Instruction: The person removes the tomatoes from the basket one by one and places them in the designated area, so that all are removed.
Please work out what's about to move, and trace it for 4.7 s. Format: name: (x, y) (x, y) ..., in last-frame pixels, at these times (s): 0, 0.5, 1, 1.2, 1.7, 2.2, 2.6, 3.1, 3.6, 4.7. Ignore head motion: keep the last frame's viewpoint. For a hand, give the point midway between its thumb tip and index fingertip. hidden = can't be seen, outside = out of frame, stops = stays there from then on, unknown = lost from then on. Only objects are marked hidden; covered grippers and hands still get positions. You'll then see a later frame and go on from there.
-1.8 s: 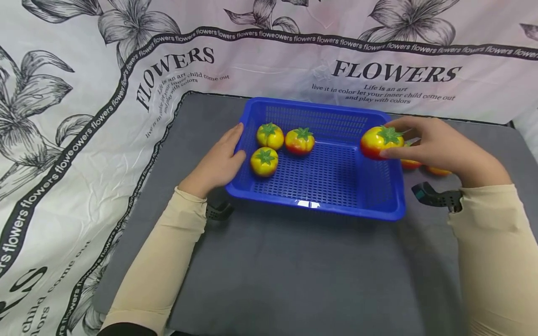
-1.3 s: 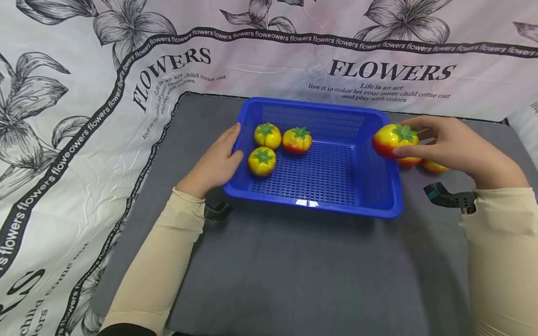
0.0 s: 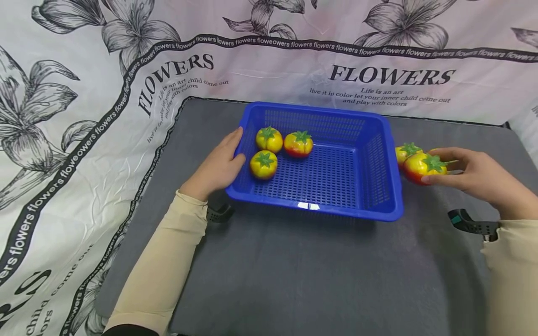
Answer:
yellow-red toy tomato: (424, 168) (415, 179) (413, 182) (414, 182) (414, 180) (414, 180) stops
right hand: (427, 166) (418, 177) (412, 182) (413, 181) (413, 178) (414, 177) (416, 177) (435, 165) (437, 146) (396, 137)

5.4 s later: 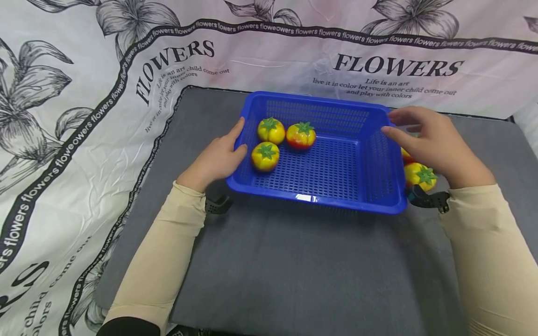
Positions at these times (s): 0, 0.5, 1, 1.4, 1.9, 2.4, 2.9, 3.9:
right hand: (388, 122) (371, 121) (354, 121) (340, 120) (325, 117) (309, 116) (303, 119) (302, 134)

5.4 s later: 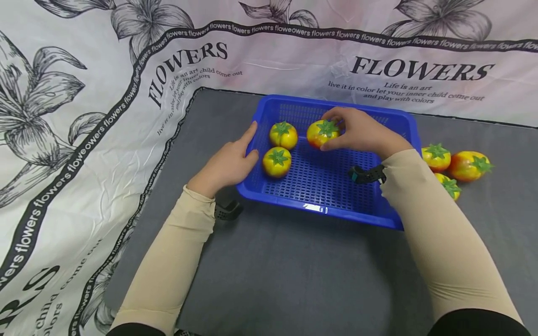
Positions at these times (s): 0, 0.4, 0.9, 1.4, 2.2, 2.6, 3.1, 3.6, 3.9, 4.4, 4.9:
yellow-red toy tomato: (323, 134) (325, 132) (336, 132) (347, 132) (371, 138) (384, 139) (396, 141) (413, 139) (423, 141) (443, 149) (468, 162)
right hand: (324, 135) (326, 133) (335, 132) (347, 131) (370, 136) (382, 137) (396, 137) (414, 135) (423, 137) (444, 143) (473, 158)

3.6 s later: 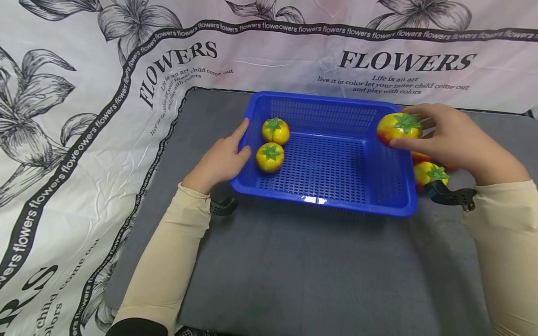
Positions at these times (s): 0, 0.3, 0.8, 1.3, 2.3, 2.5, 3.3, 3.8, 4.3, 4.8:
yellow-red toy tomato: (398, 130) (409, 132) (427, 139) (453, 151) (475, 167) (475, 172) (466, 177) (462, 178) (462, 179) (457, 178)
right hand: (400, 126) (409, 127) (429, 133) (458, 146) (484, 162) (482, 166) (470, 174) (466, 175) (467, 171) (475, 162)

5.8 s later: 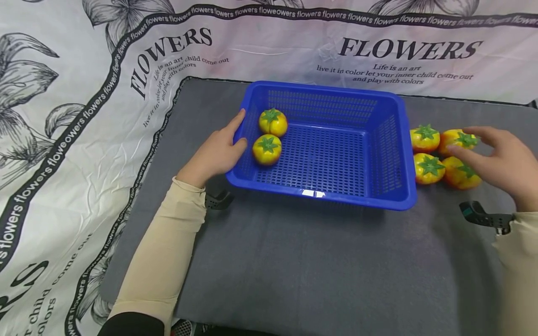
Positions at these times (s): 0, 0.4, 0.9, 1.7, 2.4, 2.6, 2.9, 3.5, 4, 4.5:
right hand: (463, 138) (449, 125) (435, 116) (407, 103) (366, 99) (354, 98) (337, 96) (307, 94) (283, 93) (280, 106)

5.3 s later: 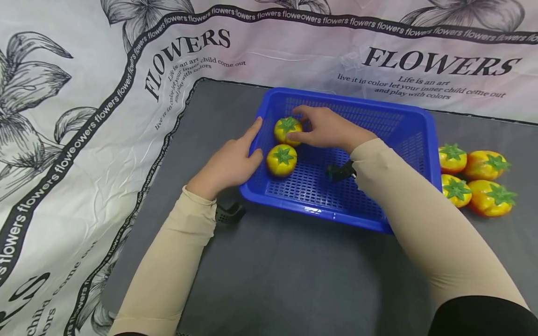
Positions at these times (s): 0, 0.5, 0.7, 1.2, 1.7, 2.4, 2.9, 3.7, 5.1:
yellow-red toy tomato: (288, 131) (288, 131) (290, 130) (299, 121) (304, 117) (312, 123) (325, 128) (362, 130) (448, 162)
right hand: (293, 125) (292, 130) (294, 129) (302, 119) (308, 114) (318, 119) (330, 125) (365, 128) (458, 158)

